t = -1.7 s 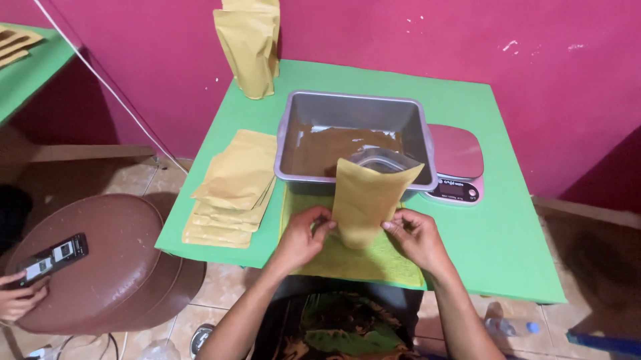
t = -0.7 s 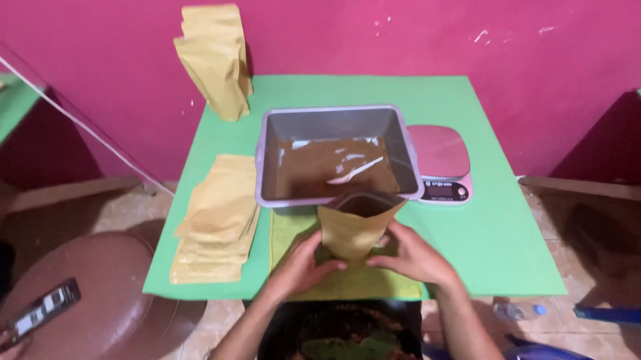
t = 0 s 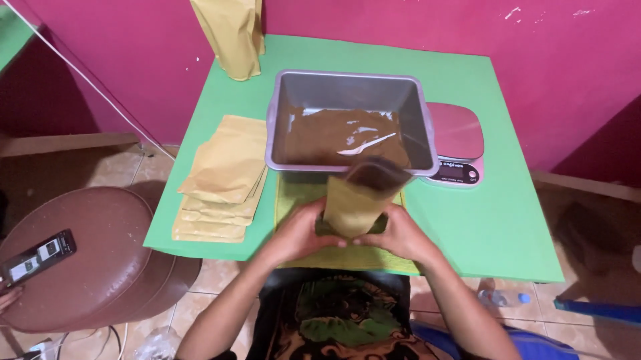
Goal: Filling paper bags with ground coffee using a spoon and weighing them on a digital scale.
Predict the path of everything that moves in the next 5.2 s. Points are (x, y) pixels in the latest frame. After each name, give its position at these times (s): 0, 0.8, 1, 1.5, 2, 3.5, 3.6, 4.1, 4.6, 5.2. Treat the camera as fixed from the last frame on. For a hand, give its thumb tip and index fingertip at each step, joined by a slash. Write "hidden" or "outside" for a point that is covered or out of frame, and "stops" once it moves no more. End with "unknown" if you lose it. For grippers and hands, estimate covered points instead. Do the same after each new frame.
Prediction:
open kraft paper pouch: (361, 198) (375, 190) (356, 208) (360, 197) (354, 199) stops
left hand: (353, 247)/(338, 214) (355, 242)/(347, 207) (351, 256)/(346, 215) (358, 248)/(356, 206) (351, 245)/(339, 204) (350, 247)/(339, 212) stops
right hand: (354, 244)/(355, 210) (361, 241)/(364, 196) (358, 252)/(355, 216) (364, 243)/(366, 199) (502, 93)/(505, 89) (586, 63)/(582, 76) (582, 68)/(579, 80) (524, 102)/(528, 101) (516, 113)/(511, 115) (515, 144)/(502, 133)

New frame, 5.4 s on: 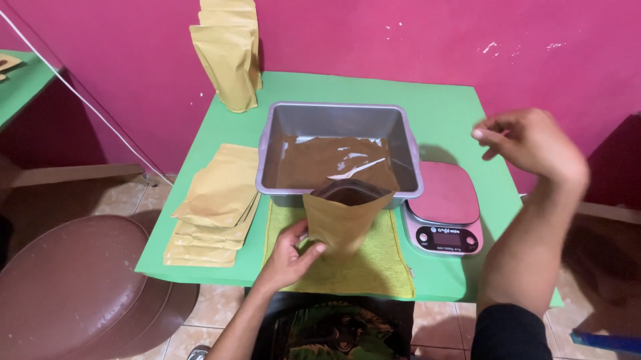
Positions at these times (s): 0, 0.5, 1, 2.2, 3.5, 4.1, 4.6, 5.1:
open kraft paper pouch: (344, 217) (343, 215) (343, 215) (343, 215) (343, 215) (344, 214) (429, 171) (481, 160)
gray plastic tub of ground coffee: (340, 152) (338, 152) (334, 126) stops
left hand: (325, 245)/(324, 223) (304, 224)/(298, 196) (298, 196)/(278, 169) (299, 229)/(299, 206) (299, 228)/(305, 206) (314, 228)/(316, 227) (379, 193)/(378, 192) (433, 172)/(431, 175)
right hand: (479, 126)/(486, 132) (392, 211)/(377, 182) (373, 168)/(376, 159) (471, 240)/(485, 229) (466, 174)/(464, 165) (369, 234)/(367, 228) (441, 198)/(440, 198) (494, 185)/(498, 190)

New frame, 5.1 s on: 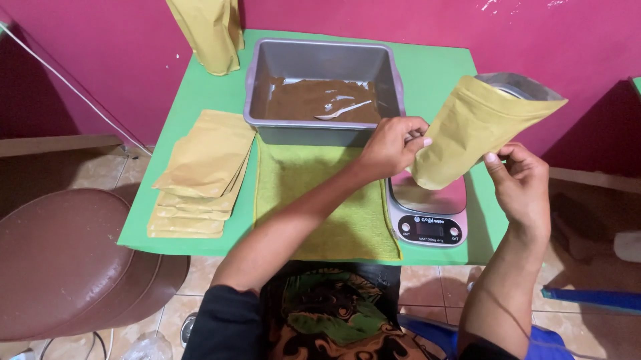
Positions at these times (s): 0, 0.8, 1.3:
open kraft paper pouch: (476, 128) (464, 138) (464, 138)
left hand: (428, 140)/(425, 143) (398, 148)/(402, 131) (387, 325)/(404, 302)
right hand: (488, 153)/(492, 159) (490, 166)/(495, 148) (499, 132)/(495, 136)

